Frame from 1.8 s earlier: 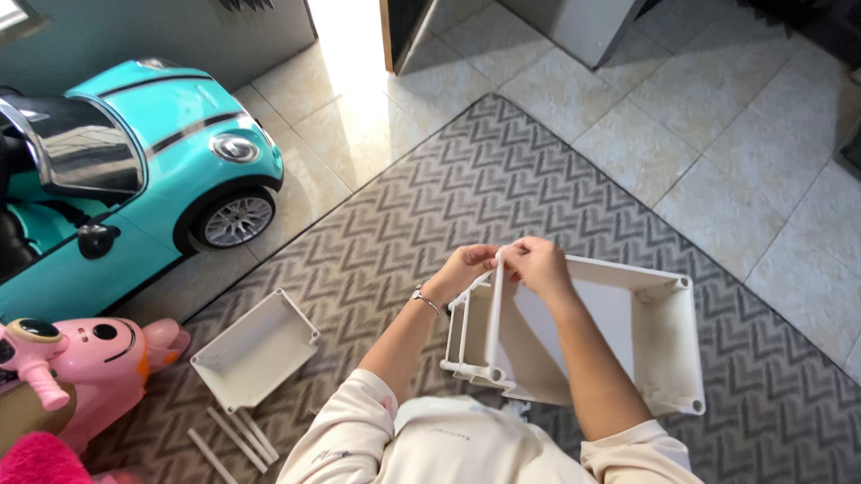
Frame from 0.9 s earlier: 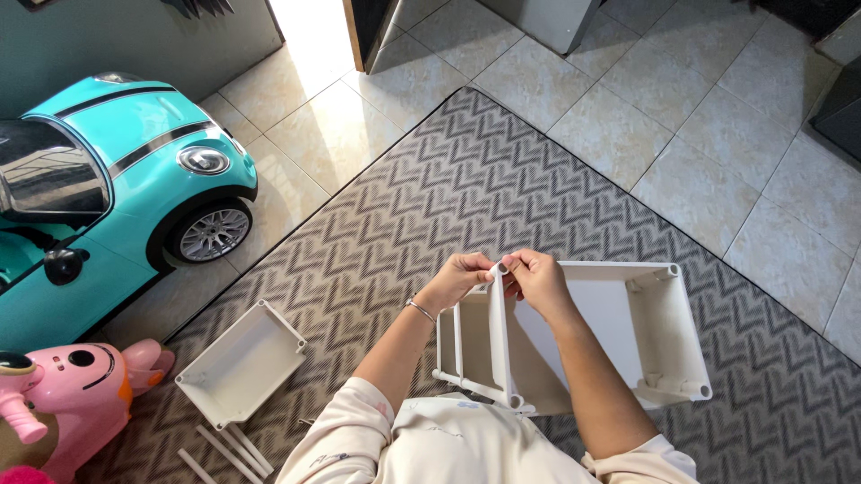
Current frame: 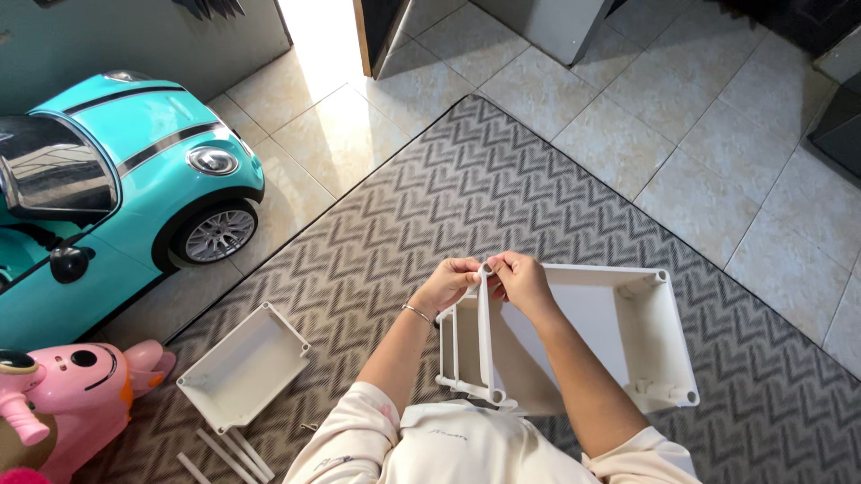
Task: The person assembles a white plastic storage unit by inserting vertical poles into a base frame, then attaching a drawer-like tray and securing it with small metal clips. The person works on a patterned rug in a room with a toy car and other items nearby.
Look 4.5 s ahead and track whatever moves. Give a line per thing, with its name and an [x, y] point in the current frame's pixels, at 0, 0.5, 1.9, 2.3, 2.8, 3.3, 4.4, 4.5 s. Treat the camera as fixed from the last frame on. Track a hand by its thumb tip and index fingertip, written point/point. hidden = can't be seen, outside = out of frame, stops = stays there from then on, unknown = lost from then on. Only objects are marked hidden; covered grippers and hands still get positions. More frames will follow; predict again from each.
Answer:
white plastic tiered storage cart: [568, 339] [567, 330] [486, 319] [489, 318] [575, 304] [520, 269] [506, 258] [500, 259]
left hand: [478, 275]/[482, 270] [474, 268]/[480, 264] [554, 316]/[556, 302] [548, 317]/[549, 310] [522, 271]/[518, 262] [425, 221]/[432, 217] [495, 309]/[480, 265] [485, 307]/[477, 259]
right hand: [491, 257]/[487, 268] [487, 250]/[484, 262] [578, 291]/[572, 290] [573, 292]/[572, 294] [587, 290]/[567, 254] [547, 286]/[554, 270] [508, 280]/[530, 246] [501, 280]/[527, 245]

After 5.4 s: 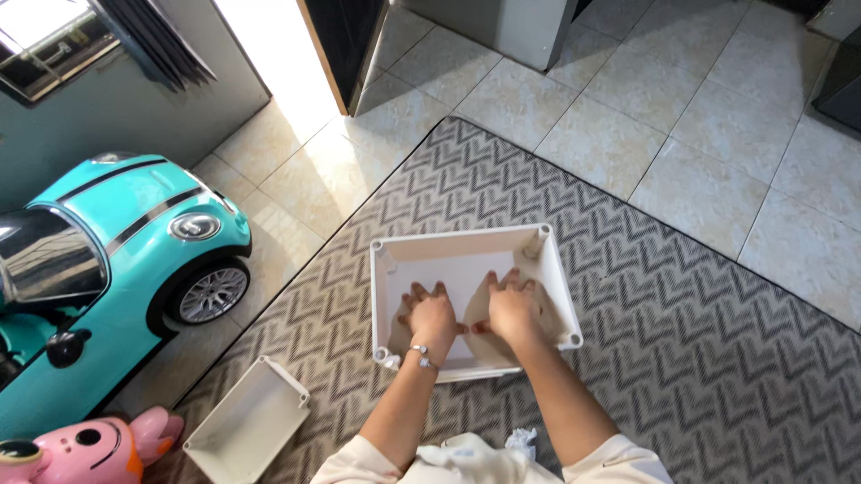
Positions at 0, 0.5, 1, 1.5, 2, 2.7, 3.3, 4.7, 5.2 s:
white plastic tiered storage cart: [471, 298] [472, 300] [477, 298] [471, 318] [474, 310] [471, 323] [472, 328] [482, 264] [482, 264]
left hand: [466, 333]/[438, 281] [466, 333]/[437, 285] [475, 329]/[444, 279] [462, 285]/[435, 292] [438, 266]/[397, 234] [435, 278]/[396, 246] [438, 286]/[395, 246] [478, 452]/[449, 402] outside
right hand: [473, 336]/[494, 270] [474, 338]/[495, 273] [480, 332]/[502, 269] [509, 287]/[532, 297] [509, 267]/[542, 223] [515, 282]/[542, 234] [514, 286]/[542, 236] [487, 438]/[505, 386] outside/[428, 482]

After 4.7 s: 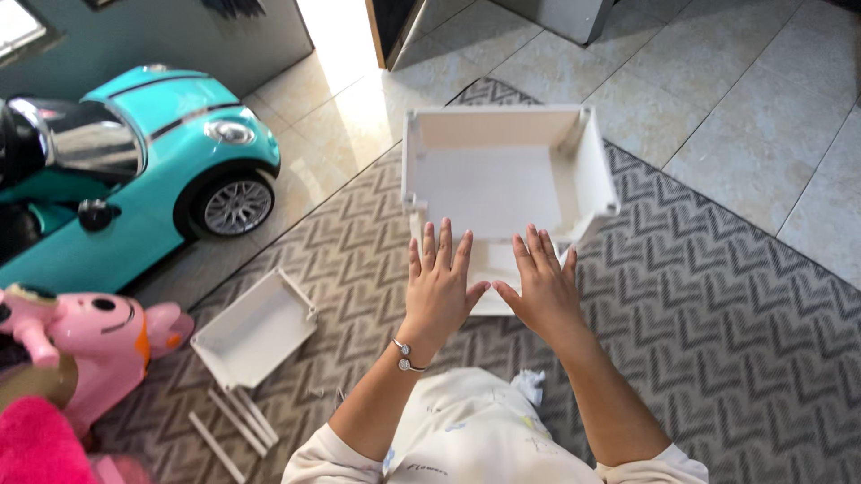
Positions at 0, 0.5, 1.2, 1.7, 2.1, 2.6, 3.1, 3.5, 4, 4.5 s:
bunch of white plastic poles: [237, 426] [237, 426] [237, 426] [237, 426] [249, 419] [246, 425] [254, 391] [338, 412] [437, 351] [488, 301]
left hand: [488, 284]/[466, 231] [366, 418]/[331, 378] outside [237, 443]/[210, 463] [259, 423]/[250, 434] [262, 430]/[262, 432] [261, 409]/[269, 403] [343, 434]/[348, 430] [436, 381]/[438, 376] [487, 326]/[488, 323]
right hand: [496, 286]/[518, 238] [434, 388]/[435, 340] [284, 446]/[265, 417] [263, 433]/[268, 407] [257, 423]/[265, 411] [260, 434]/[261, 428] [275, 416]/[276, 401] [356, 445]/[354, 427] [437, 400]/[440, 383] [481, 348]/[487, 325]

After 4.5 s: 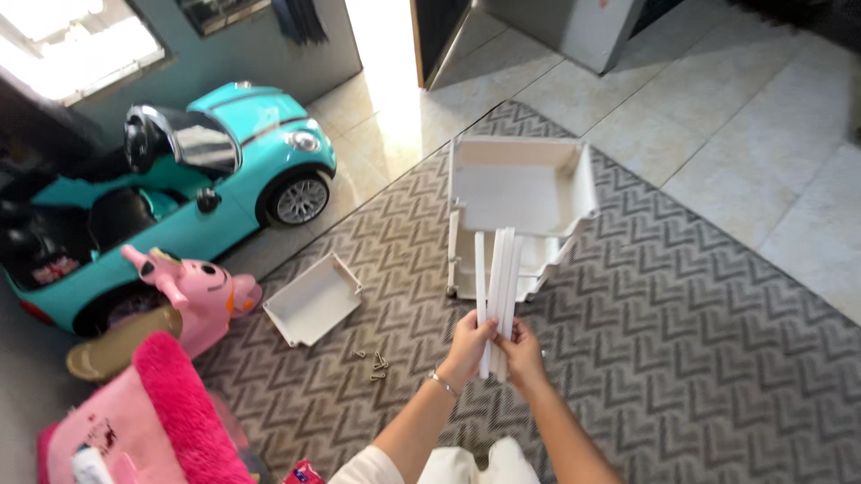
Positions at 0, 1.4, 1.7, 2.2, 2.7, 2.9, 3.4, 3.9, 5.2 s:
white plastic tiered storage cart: [518, 208] [518, 208] [518, 208] [518, 208] [518, 208] [518, 208] [518, 208] [521, 204] [521, 184]
bunch of white plastic poles: [498, 304] [526, 231] [530, 189] [515, 179] [520, 183] [522, 187] [524, 173] stops
left hand: [496, 319]/[497, 317] [523, 242]/[528, 248] [525, 201]/[528, 208] [507, 193]/[507, 196] [510, 193]/[498, 191] [511, 197]/[500, 195] [470, 211]/[461, 210] [457, 205]/[452, 205] [458, 199]/[452, 199]
right hand: [492, 332]/[496, 319] [531, 252]/[525, 253] [531, 203]/[526, 207] [519, 198]/[520, 204] [517, 207]/[527, 211] [517, 211]/[533, 212] [490, 185]/[490, 165] [451, 195]/[446, 190] [452, 204]/[450, 203]

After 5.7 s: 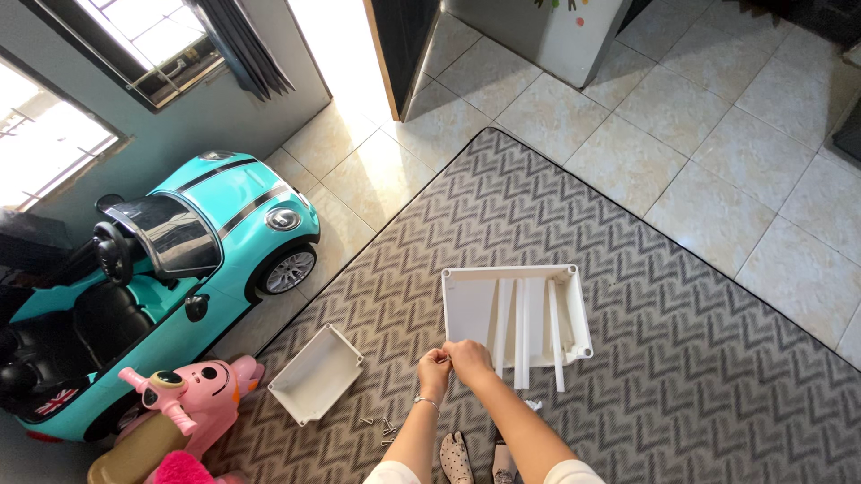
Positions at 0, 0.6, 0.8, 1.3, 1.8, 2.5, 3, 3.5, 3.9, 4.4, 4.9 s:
white plastic pole: [556, 335] [556, 335] [556, 335] [556, 335] [556, 335] [556, 335] [556, 335] [545, 328] [584, 297] [601, 269] [605, 257]
left hand: [457, 354]/[451, 353] [453, 347]/[436, 329] [470, 326]/[444, 300] [477, 328]/[448, 304] [477, 329]/[448, 305] [482, 333]/[452, 309] [514, 351]/[507, 327] [520, 355]/[512, 333] [539, 342]/[535, 330] [572, 340]/[570, 326] [581, 350]/[582, 321]
right hand: [452, 358]/[449, 357] [460, 348]/[457, 334] [514, 319]/[530, 300] [549, 326]/[582, 296] [552, 330]/[582, 296] [553, 329]/[584, 294] [535, 341]/[545, 321] [537, 340]/[547, 336] [563, 299]/[565, 297] [579, 269]/[586, 264] [582, 261]/[585, 259]

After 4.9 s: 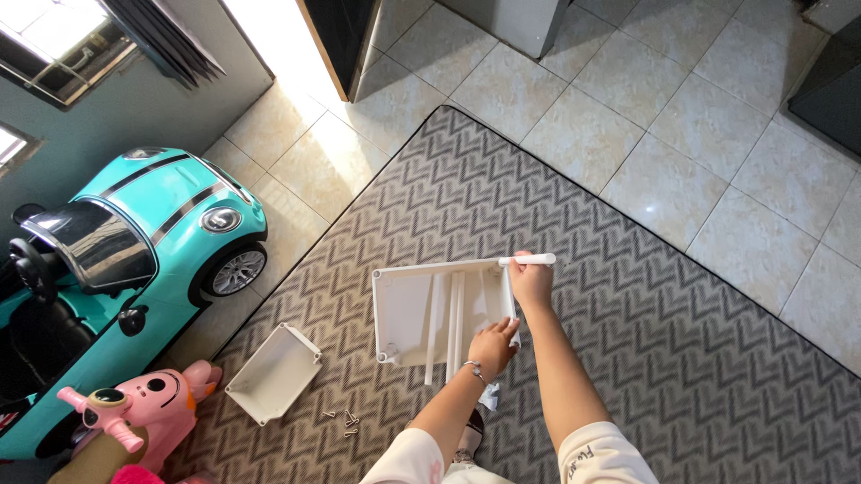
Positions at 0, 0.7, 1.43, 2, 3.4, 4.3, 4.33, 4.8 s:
white plastic pole: [527, 259] [518, 249] [514, 253] stops
white plastic pole: [460, 327] [460, 327] [460, 327] [454, 315] [544, 366] [520, 354] stops
left hand: [514, 348]/[516, 319] [502, 346]/[516, 326] [505, 349]/[501, 323] [454, 339]/[451, 325] [507, 345]/[504, 337] stops
right hand: [511, 260]/[515, 257] [504, 257]/[508, 258] [501, 266]/[521, 260] [454, 317]/[456, 316] [525, 353]/[528, 355] [510, 347]/[515, 347] stops

